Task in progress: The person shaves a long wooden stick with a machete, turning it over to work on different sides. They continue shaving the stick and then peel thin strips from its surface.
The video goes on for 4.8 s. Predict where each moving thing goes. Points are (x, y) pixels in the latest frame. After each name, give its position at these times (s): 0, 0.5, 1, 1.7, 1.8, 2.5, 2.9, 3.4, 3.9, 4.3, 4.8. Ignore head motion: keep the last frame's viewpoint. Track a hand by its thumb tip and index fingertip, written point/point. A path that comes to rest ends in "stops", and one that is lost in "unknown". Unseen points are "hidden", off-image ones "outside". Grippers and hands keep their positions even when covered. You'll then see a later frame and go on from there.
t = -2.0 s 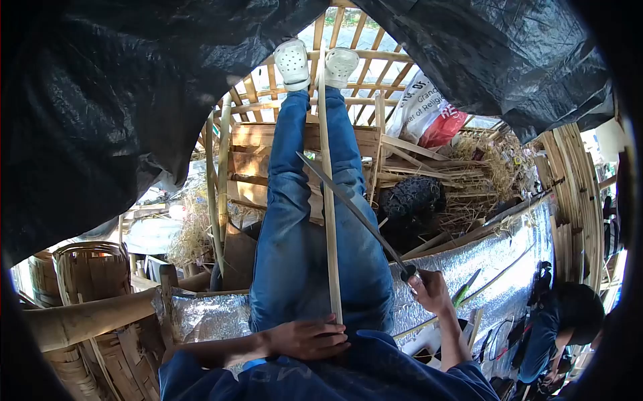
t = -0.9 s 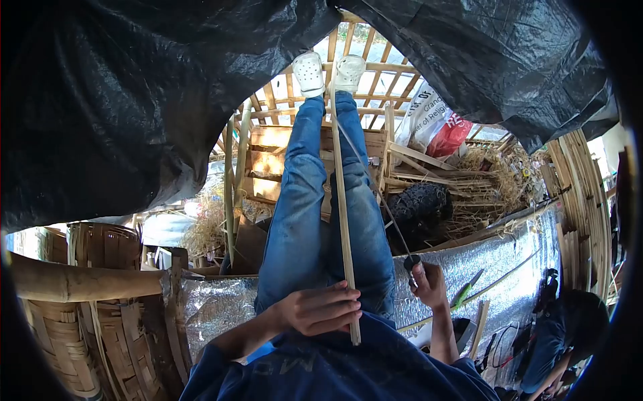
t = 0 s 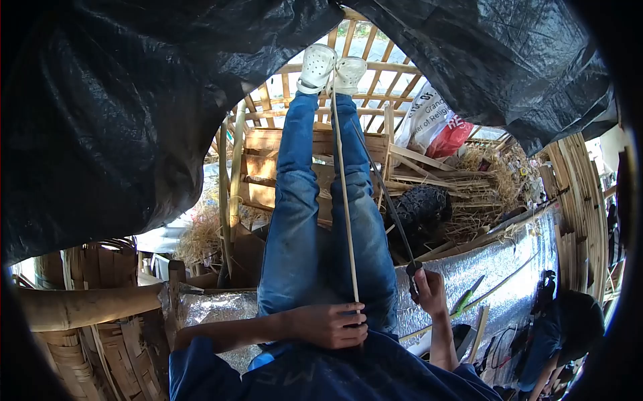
machete with dark handle: (386, 195) (389, 191) (386, 190) (377, 196) (378, 194) (381, 192) (375, 195) (386, 187) (359, 205) (359, 196) (344, 233)
left hand: (353, 337)/(364, 335) (367, 353)/(370, 353) (335, 331)/(347, 333) (337, 328)/(351, 326) (339, 327)/(349, 323) (345, 334)/(351, 323) (354, 263)/(357, 240) (344, 218)/(353, 221) (347, 253)/(347, 253) (340, 241)/(352, 255) (326, 262)/(319, 257)
right hand: (418, 269)/(413, 288) (419, 260)/(413, 280) (417, 260)/(412, 280) (411, 259)/(410, 275) (411, 259)/(410, 276) (415, 255)/(413, 276) (411, 255)/(414, 273) (415, 250)/(415, 270) (411, 255)/(421, 266) (407, 253)/(413, 258) (403, 263)/(413, 254)

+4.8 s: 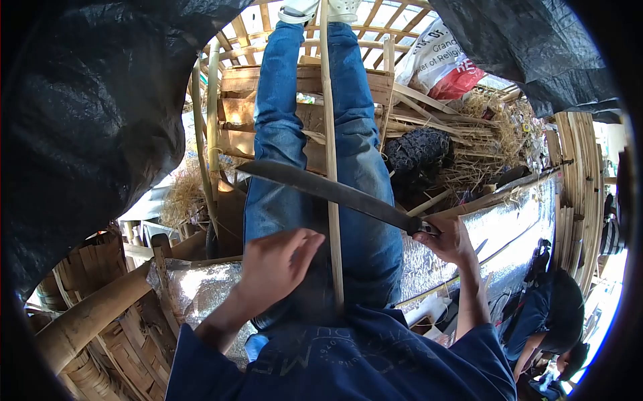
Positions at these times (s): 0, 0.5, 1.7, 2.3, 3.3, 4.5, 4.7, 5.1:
machete with dark handle: (342, 195) (338, 228) (330, 164) (328, 217) (324, 89) (321, 97) (319, 76) (321, 89)
left hand: (322, 252)/(313, 240) (289, 247)/(288, 212) (283, 172)/(284, 153) (280, 227)/(280, 208) (277, 89)/(281, 77) (280, 106)/(278, 91) (279, 84)/(277, 72) (281, 96)/(280, 82)
right hand: (412, 237)/(422, 225) (400, 244)/(422, 230) (383, 181)/(406, 169) (387, 235)/(409, 221) (372, 107)/(392, 104) (369, 116)/(390, 108) (366, 94)/(385, 94) (367, 103)/(386, 100)

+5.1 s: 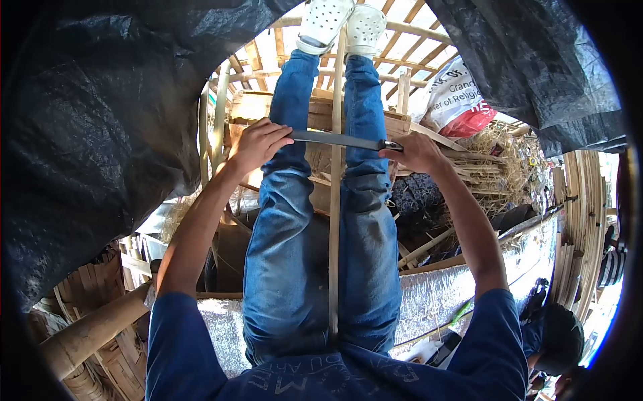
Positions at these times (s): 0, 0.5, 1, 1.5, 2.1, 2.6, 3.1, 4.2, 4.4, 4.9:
machete with dark handle: (334, 139) (334, 130) (331, 140) (332, 124) (345, 141) (336, 110) (347, 122) (362, 137) (342, 117) (359, 136)
left hand: (291, 144)/(291, 129) (292, 132)/(291, 118) (289, 147)/(288, 133) (289, 125)/(287, 113) (306, 126)/(302, 120) (338, 185)/(342, 191) (339, 184)/(346, 199) stops
right hand: (380, 157)/(399, 153) (377, 149)/(397, 150) (377, 160)/(394, 152) (374, 142)/(393, 139) (391, 177)/(398, 165) (380, 152)/(386, 151) (386, 166)/(391, 166) (400, 188)/(406, 190) (376, 166)/(383, 170) (394, 185)/(401, 186)

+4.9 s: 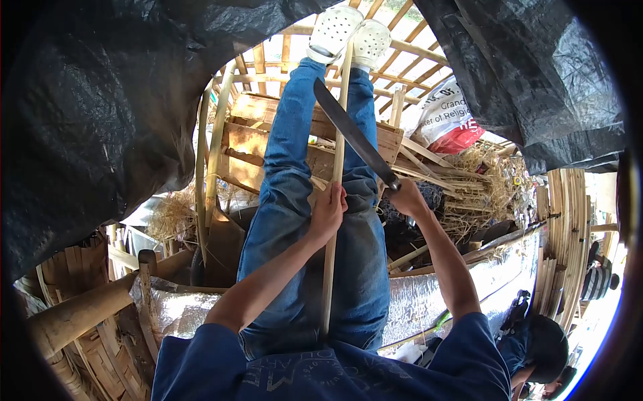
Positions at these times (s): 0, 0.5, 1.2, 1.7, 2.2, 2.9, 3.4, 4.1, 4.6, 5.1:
long wooden stick: (337, 179) (337, 179) (338, 180) (338, 184) (338, 185) (306, 181) (305, 177) (309, 169) (313, 172) (311, 177)
machete with dark handle: (357, 142) (363, 151) (358, 152) (362, 147) (399, 128) (321, 160) (265, 197) (336, 114) (322, 118) (303, 149)
left hand: (338, 181)/(346, 197) (338, 181)/(345, 198) (337, 181)/(345, 197) (333, 235)/(343, 252) (332, 232)/(342, 250) (262, 270)/(283, 290) (259, 271)/(272, 296) (270, 274)/(279, 301) (279, 277)/(289, 303) (279, 279)/(290, 302)
right hand: (386, 190)/(392, 192) (391, 202)/(395, 203) (390, 204)/(393, 203) (380, 207)/(386, 211) (397, 194)/(400, 199) (358, 221)/(370, 209) (347, 223)/(357, 211) (376, 153)/(377, 149) (373, 156)/(375, 149) (363, 186)/(367, 178)

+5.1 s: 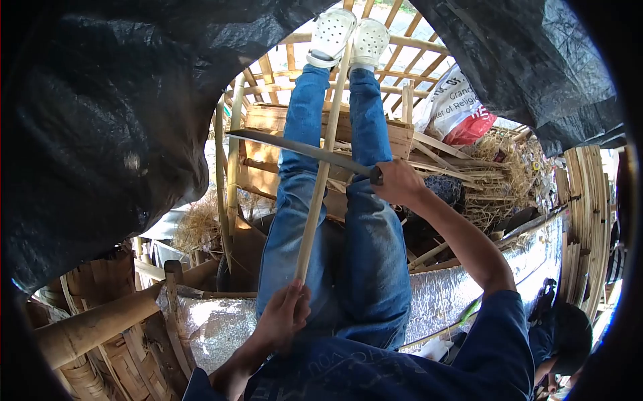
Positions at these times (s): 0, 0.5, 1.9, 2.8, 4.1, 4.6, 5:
long wooden stick: (321, 178) (316, 186) (324, 192) (323, 186) (266, 243) (220, 277) (125, 376)
machete with dark handle: (313, 152) (286, 241) (308, 154) (294, 240) (396, 142) (309, 167) (294, 137)
left hand: (295, 278)/(307, 300) (295, 280)/(308, 298) (310, 291)/(318, 305) (307, 293)/(312, 306) (225, 318)/(265, 272) outside/(164, 325) unknown
right hand: (375, 183)/(379, 175) (358, 244)/(361, 231) (373, 182)/(374, 172) (370, 230)/(369, 221) (392, 242)/(401, 246) (352, 284)/(363, 277) (335, 292)/(353, 285)

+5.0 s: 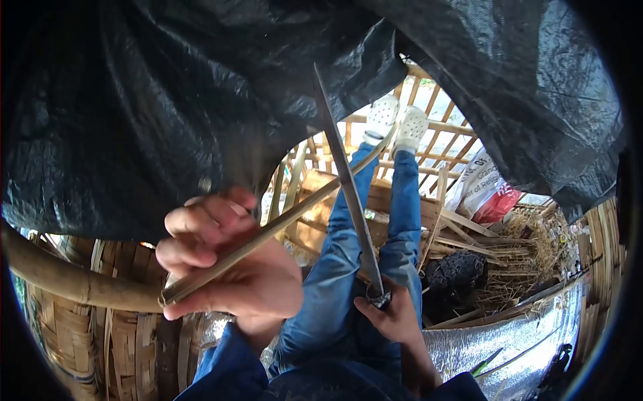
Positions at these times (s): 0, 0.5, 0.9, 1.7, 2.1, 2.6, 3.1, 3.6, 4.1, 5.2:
long wooden stick: (311, 200) (357, 201) (355, 192) (356, 195) (353, 199) (344, 210) (354, 210) (356, 215) (327, 217) (289, 235)
machete with dark handle: (350, 190) (336, 189) (300, 220) (354, 181) (299, 223) (288, 271) (348, 184) (318, 220) (346, 202) (429, 212)
left hand: (180, 345)/(223, 247) (192, 352)/(280, 307) (203, 360)/(277, 311) (218, 366)/(274, 323) (250, 363)/(272, 329) (235, 363)/(277, 336) (277, 341)/(289, 342) (235, 383)/(284, 344) (140, 395)/(169, 377) (42, 315)/(63, 311)
right hand: (358, 300)/(372, 298) (381, 286)/(395, 281) (398, 287)/(406, 270) (409, 254)/(411, 248) (397, 290)/(407, 281) (399, 299)/(409, 286) (412, 236)/(420, 235) (390, 277)/(393, 270) (377, 285)/(383, 279) (415, 283)/(420, 281)

